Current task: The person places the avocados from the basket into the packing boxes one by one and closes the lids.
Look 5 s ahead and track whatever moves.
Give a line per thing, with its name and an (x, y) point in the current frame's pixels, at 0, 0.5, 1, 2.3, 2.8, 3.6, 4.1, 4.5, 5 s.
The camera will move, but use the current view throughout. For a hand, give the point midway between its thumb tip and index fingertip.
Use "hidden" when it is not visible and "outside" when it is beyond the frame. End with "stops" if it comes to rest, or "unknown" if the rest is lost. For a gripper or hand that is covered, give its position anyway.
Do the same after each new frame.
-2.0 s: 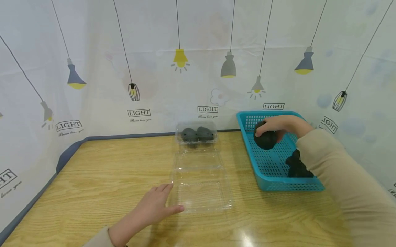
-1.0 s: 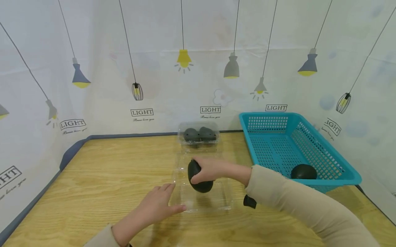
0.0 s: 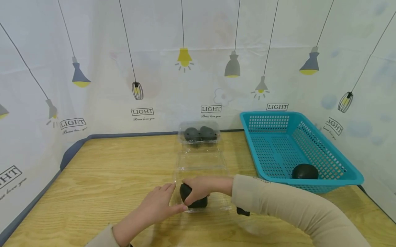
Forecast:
dark green avocado: (194, 196) (201, 191) (210, 192) stops
dark green avocado: (305, 173) (305, 173) (305, 173) (305, 173) (305, 173) (300, 171) (298, 170) (297, 168) (291, 158)
right hand: (184, 188) (190, 176) (220, 143) (288, 150) unknown

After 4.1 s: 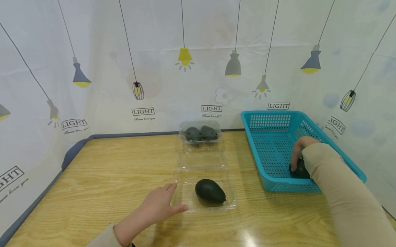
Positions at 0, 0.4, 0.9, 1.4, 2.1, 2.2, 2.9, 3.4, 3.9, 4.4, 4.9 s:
dark green avocado: (300, 169) (299, 167) (293, 157) (280, 145) (248, 143) (242, 145) (202, 174) (189, 190) (190, 195) (191, 201) (191, 201)
right hand: (292, 162) (289, 160) (280, 149) (268, 136) (239, 137) (233, 139) (195, 166) (184, 181) (184, 190) (191, 170) (216, 150)

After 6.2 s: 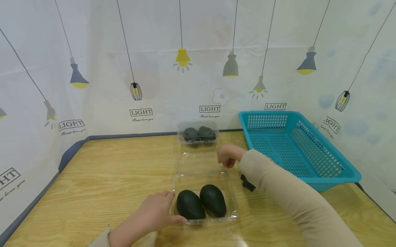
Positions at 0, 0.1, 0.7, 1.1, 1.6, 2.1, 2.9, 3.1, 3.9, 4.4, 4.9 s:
clear plastic clamshell box: (203, 194) (203, 194) (203, 188) (202, 181) (202, 177) (203, 180) stops
left hand: (182, 204) (182, 203) (183, 200) (184, 194) (185, 188) (171, 181) (177, 187) (178, 187) (179, 187) (178, 187) (195, 180)
right hand: (222, 161) (222, 161) (221, 148) (223, 134) (227, 143) (232, 170) (231, 182) (231, 183) (229, 184) (230, 183) (229, 172)

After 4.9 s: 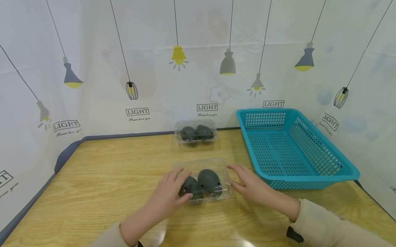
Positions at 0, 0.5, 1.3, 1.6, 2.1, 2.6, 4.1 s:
dark green avocado: (210, 182) (210, 182) (201, 180) (186, 177) (160, 167) (154, 152) (153, 138)
dark green avocado: (192, 187) (192, 187) (187, 186) (171, 183) (145, 172) (142, 156) (140, 140)
clear plastic clamshell box: (200, 180) (201, 181) (193, 179) (178, 176) (152, 167) (146, 152) (145, 137)
left hand: (193, 180) (208, 189) (198, 187) (182, 184) (155, 172) (149, 156) (147, 141)
right hand: (227, 171) (236, 159) (243, 159) stops

